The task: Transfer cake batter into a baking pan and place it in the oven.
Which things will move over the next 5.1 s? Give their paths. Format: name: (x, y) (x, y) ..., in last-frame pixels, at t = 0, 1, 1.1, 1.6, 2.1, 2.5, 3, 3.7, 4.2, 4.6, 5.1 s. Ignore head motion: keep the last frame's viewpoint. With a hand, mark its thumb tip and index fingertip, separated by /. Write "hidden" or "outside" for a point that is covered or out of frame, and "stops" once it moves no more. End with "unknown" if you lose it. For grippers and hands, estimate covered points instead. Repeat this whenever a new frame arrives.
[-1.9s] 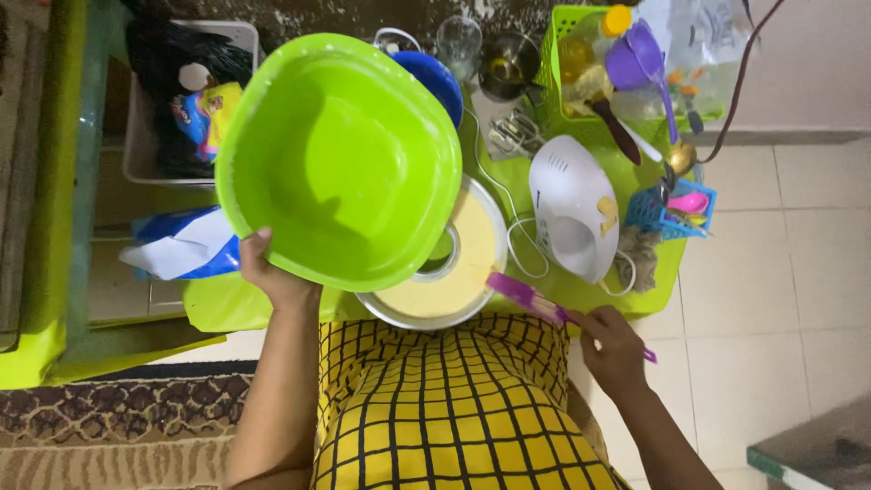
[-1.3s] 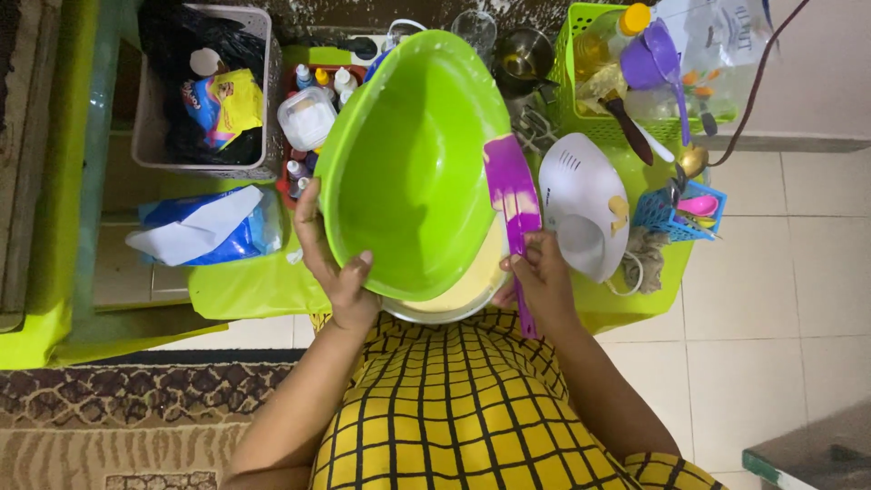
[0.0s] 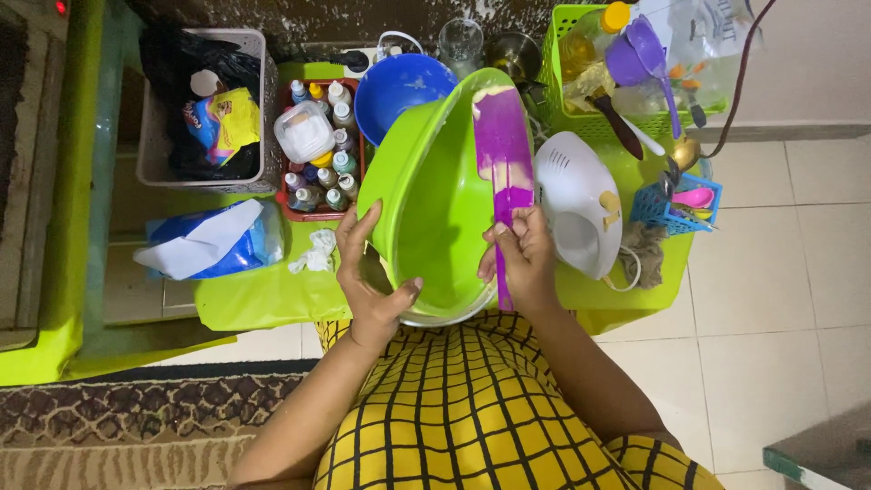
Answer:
green plastic mixing bowl: (442, 193) (383, 188) (348, 176) (331, 156) (413, 183) (441, 210) (454, 232) (407, 178) (385, 162) (384, 162) (377, 156)
purple spatula: (509, 188) (514, 218) (532, 236) (556, 305) (523, 186) (518, 179) (482, 193) (483, 219) (545, 190) (512, 219) (451, 267)
left hand: (426, 281)/(377, 206) (297, 248)/(292, 215) (262, 244)/(258, 215) (244, 232)/(252, 202) (352, 247)/(325, 193) (377, 276)/(355, 186) (384, 278)/(384, 180) (335, 258)/(304, 164) (338, 266)/(285, 162) (338, 268)/(280, 162) (333, 268)/(267, 175)
right hand: (505, 224)/(509, 214) (531, 246)/(532, 237) (558, 262)/(560, 252) (578, 313)/(568, 307) (547, 205)/(542, 200) (528, 191)/(532, 191) (480, 197)/(487, 193) (483, 222)/(487, 218) (554, 201)/(556, 200) (516, 225)/(518, 226) (468, 279)/(469, 283)

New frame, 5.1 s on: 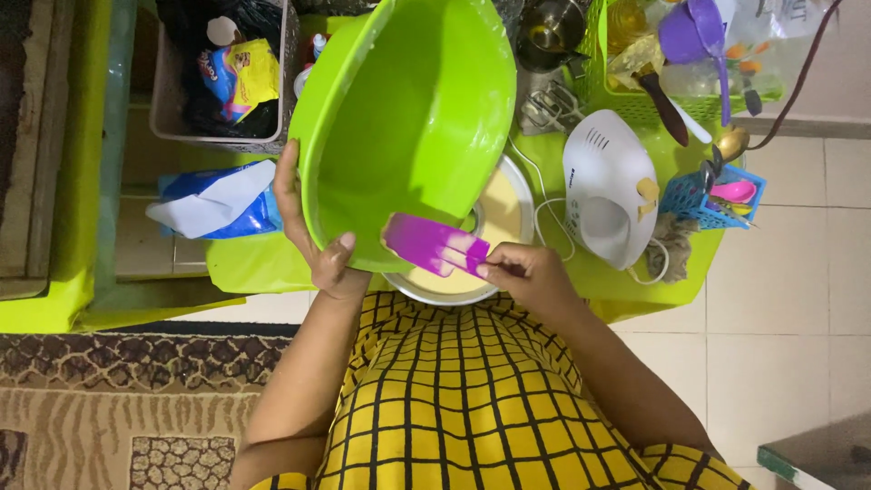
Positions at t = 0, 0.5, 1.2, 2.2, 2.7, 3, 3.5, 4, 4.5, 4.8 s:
green plastic mixing bowl: (404, 133) (405, 133) (366, 146) (482, 215) (484, 211) (488, 214) (463, 225) (478, 247) (461, 204) (489, 206)
purple spatula: (470, 255) (477, 224) (616, 301) (560, 170) (533, 183) (504, 198) (559, 221) (545, 204) (558, 198) (538, 196)
left hand: (351, 248)/(288, 146) (330, 217)/(300, 166) (257, 188)/(268, 170) (404, 222)/(402, 157) (406, 219)/(405, 155) (398, 219)/(399, 164) (378, 223)/(383, 162) (411, 248)/(428, 169) (384, 201)/(376, 148) (426, 217)/(404, 145)
right hand: (486, 268)/(486, 272) (505, 252)/(494, 246) (640, 311)/(644, 303) (579, 213)/(579, 193) (553, 218)/(549, 204) (531, 231)/(523, 218) (570, 230)/(569, 240) (552, 210)/(551, 211) (575, 225)/(571, 205) (556, 224)/(555, 207)

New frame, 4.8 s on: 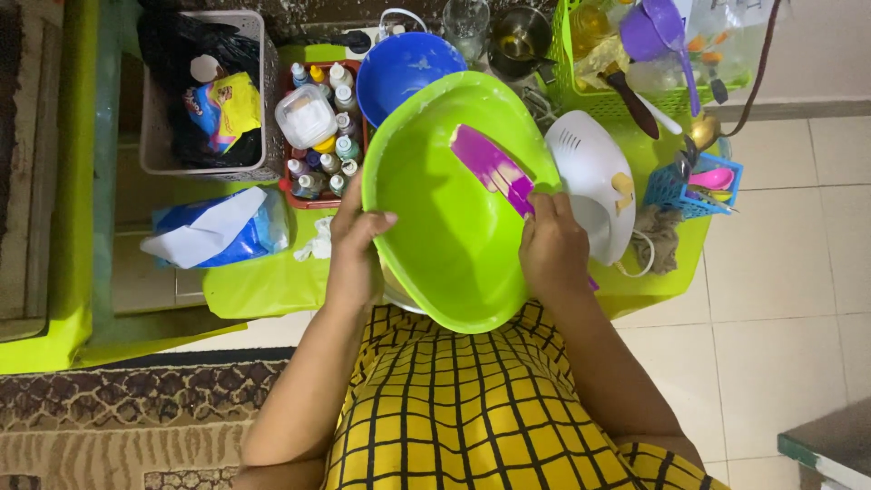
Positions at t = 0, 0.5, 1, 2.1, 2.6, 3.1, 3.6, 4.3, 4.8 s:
green plastic mixing bowl: (460, 201) (485, 200) (476, 190) (455, 193) (414, 189) (392, 174) (200, 122) (228, 153) (193, 135)
purple spatula: (514, 192) (506, 190) (480, 205) (492, 186) (517, 190) (466, 246) (538, 246) (612, 281) (437, 184)
left hand: (398, 216)/(375, 149) (425, 248)/(395, 163) (416, 251)/(382, 167) (399, 257)/(370, 180) (360, 259)/(338, 148) (354, 232)/(309, 143) (170, 186)/(187, 168) (161, 169)/(175, 155) (342, 230)/(330, 215)
right hand: (534, 217)/(532, 201) (518, 217)/(518, 212) (497, 227)/(494, 227) (516, 206)/(508, 214) (526, 193)/(524, 190) (488, 259)/(481, 257) (566, 277)/(553, 254) (633, 291)/(631, 284) (446, 226)/(445, 211)

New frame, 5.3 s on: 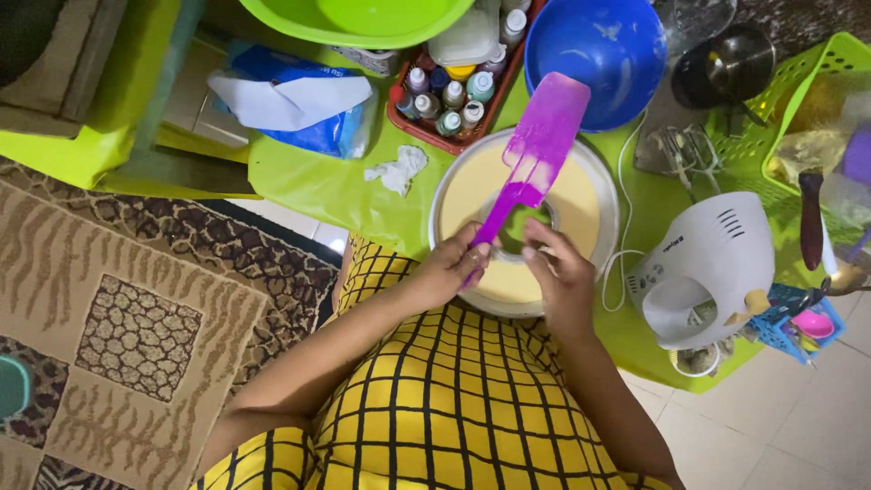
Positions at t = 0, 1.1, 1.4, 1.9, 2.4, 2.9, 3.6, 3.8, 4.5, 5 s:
purple spatula: (524, 177) (551, 206) (554, 207) (579, 219) (582, 241) (547, 197) (548, 202) (561, 212) (547, 238) (531, 223)
left hand: (482, 241)/(493, 244) (482, 247)/(490, 256) (485, 250)/(494, 258) (502, 254)/(508, 261) (506, 264)/(511, 275) (481, 235)/(487, 245) (485, 234)/(494, 251) (494, 241)/(502, 258) (484, 256)/(487, 265) (476, 244)/(481, 252)
right hand: (526, 253)/(531, 221) (563, 262)/(541, 235) (563, 265)/(539, 238) (568, 267)/(533, 244) (599, 276)/(560, 245) (613, 290)/(618, 255) (594, 334)/(583, 299) (584, 291)/(564, 265) (617, 247)/(599, 219) (618, 274)/(611, 228)

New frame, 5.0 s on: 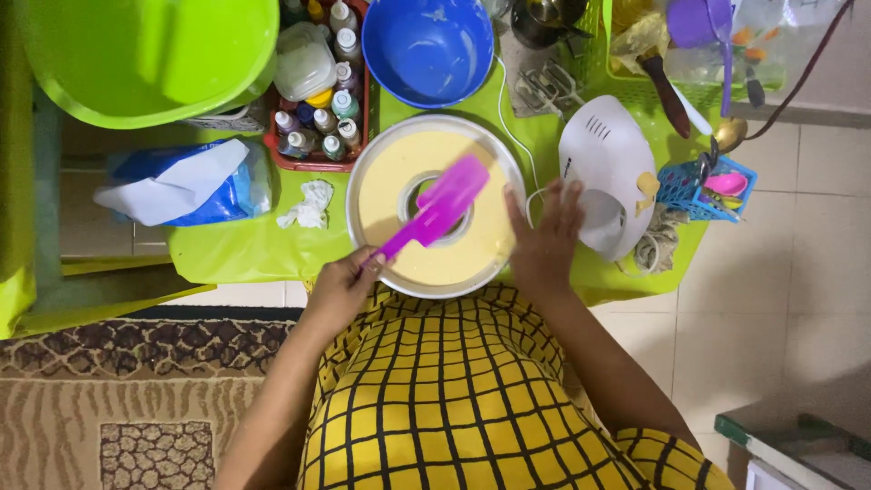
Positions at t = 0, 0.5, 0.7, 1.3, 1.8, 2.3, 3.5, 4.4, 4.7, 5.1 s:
green plastic mixing bowl: (147, 48) (147, 48) (147, 48) (147, 48) (147, 48) (147, 48) (154, 29) (439, 42) (442, 49) (442, 49)
purple spatula: (423, 218) (444, 206) (452, 216) (429, 209) (461, 239) (431, 208) (179, 53) (433, 57) stops
left hand: (381, 258)/(392, 263) (398, 245)/(392, 231) (406, 255)/(404, 235) (377, 251)/(374, 235) (412, 270)/(414, 254) (377, 255)/(370, 238) (154, 99)/(170, 108) (381, 83)/(365, 73) (344, 196)/(352, 196) (353, 227)/(351, 212)
right hand: (538, 225)/(505, 189) (525, 255)/(495, 240) (475, 235)/(436, 225) (539, 271)/(510, 255) (500, 231)/(451, 207) (539, 231)/(518, 192) (528, 248)/(528, 234) (525, 251)/(521, 235) (524, 238)/(526, 222) (527, 231)/(532, 217)

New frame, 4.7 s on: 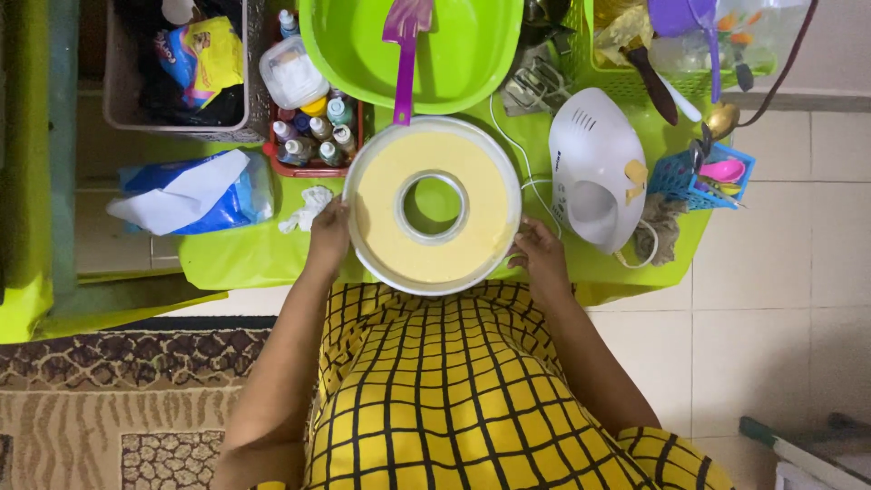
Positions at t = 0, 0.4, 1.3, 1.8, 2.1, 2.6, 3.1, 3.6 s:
left hand: (339, 199)/(347, 200) (348, 228)/(347, 215) (348, 233)/(348, 216) (352, 234)/(349, 220) (360, 242)/(355, 228) (358, 241)/(356, 225) (356, 241)/(350, 221) (361, 225)/(358, 220)
right hand: (519, 234)/(521, 218) (521, 226)/(527, 213) (526, 223)/(532, 208) (525, 219)/(528, 205) (527, 221)/(531, 204) (528, 222)/(533, 204) (525, 219)/(537, 198) (520, 254)/(528, 232)

